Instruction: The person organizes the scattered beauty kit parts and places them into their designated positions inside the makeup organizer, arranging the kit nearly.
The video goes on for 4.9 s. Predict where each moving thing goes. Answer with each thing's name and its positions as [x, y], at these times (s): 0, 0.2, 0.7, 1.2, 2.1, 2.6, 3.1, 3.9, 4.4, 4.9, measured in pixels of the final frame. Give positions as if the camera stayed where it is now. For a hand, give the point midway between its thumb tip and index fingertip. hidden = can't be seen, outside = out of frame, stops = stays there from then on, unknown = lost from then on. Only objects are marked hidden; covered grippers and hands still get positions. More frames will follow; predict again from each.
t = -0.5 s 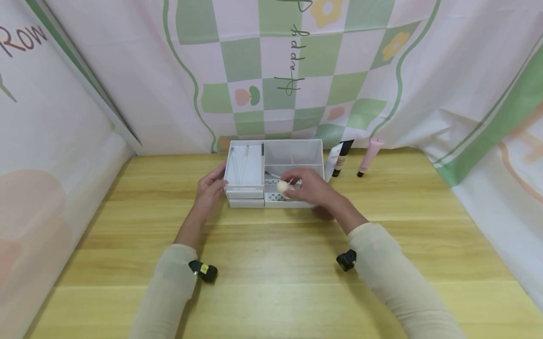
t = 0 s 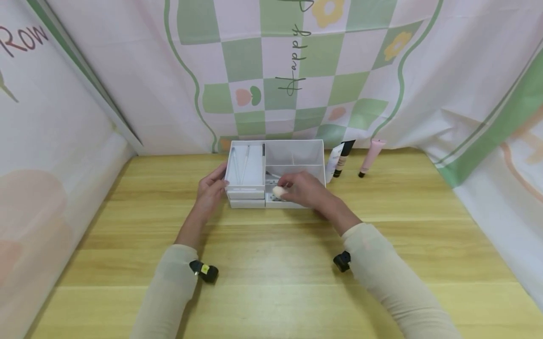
right hand: [290, 193] [289, 194] [289, 194] [289, 194] [291, 195] [298, 189] [309, 190] [334, 204] [340, 212] [341, 213]

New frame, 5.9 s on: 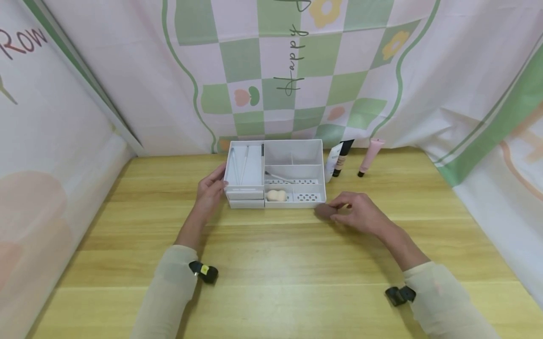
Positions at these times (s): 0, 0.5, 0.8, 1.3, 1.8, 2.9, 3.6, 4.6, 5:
brown makeup sponge: [325, 212] [325, 212] [324, 209] [323, 204] [319, 196] [308, 193] stops
right hand: [341, 212] [341, 213] [341, 210] [339, 204] [337, 196] [324, 192] stops

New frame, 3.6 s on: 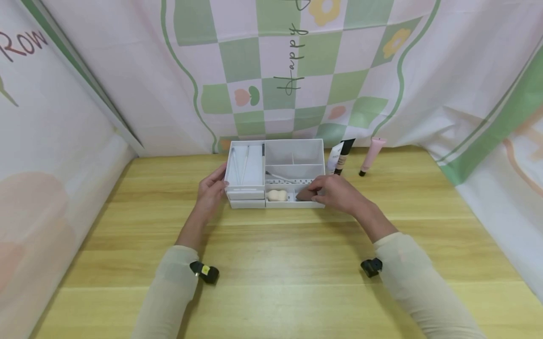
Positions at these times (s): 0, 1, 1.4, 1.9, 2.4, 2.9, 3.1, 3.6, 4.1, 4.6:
right hand: [321, 195] [322, 195] [323, 194] [329, 187] [339, 179] [368, 164] [383, 159] [397, 143] [388, 146] [384, 149]

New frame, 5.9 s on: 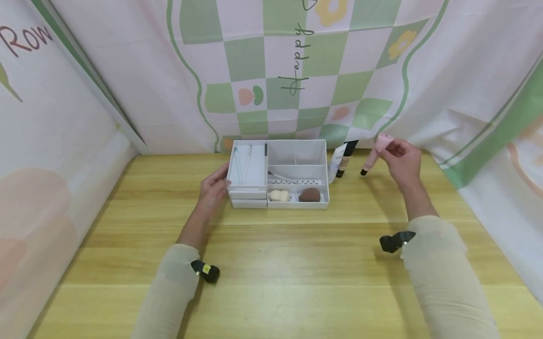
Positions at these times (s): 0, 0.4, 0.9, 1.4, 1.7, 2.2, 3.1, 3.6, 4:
pink cosmetic tube: [375, 154] [374, 154] [376, 149] [376, 136] [368, 135] [344, 136] [307, 135] [290, 139] [280, 145]
right hand: [390, 147] [390, 146] [391, 140] [392, 127] [383, 125] [358, 127] [322, 126] [303, 130] [292, 139]

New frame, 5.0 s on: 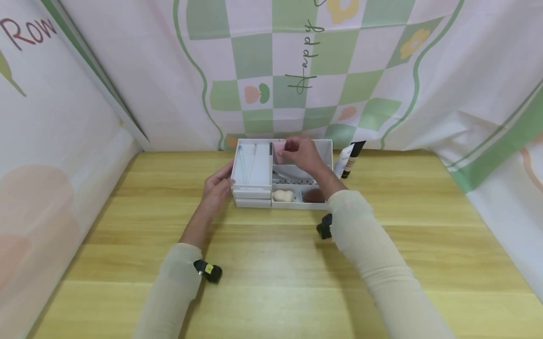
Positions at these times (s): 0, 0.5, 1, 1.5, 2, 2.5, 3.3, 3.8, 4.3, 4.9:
right hand: [292, 151] [292, 151] [293, 151] [293, 149] [296, 147] [310, 145] [346, 137] [379, 133] [382, 142] [370, 147]

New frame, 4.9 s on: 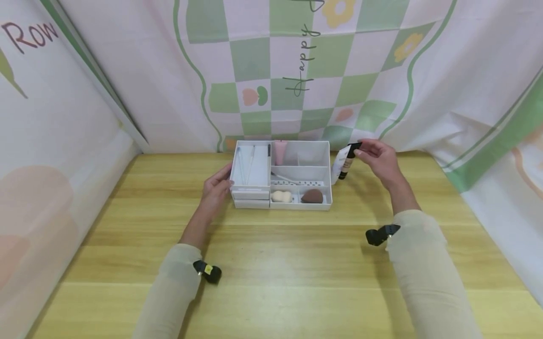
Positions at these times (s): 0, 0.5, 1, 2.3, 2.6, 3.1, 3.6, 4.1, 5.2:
black and beige cosmetic tube: [350, 160] [349, 161] [350, 160] [356, 153] [359, 151] [361, 145] [362, 138] [365, 131] [365, 120]
right hand: [367, 148] [364, 150] [364, 152] [373, 145] [374, 142] [377, 135] [378, 127] [380, 120] [379, 106]

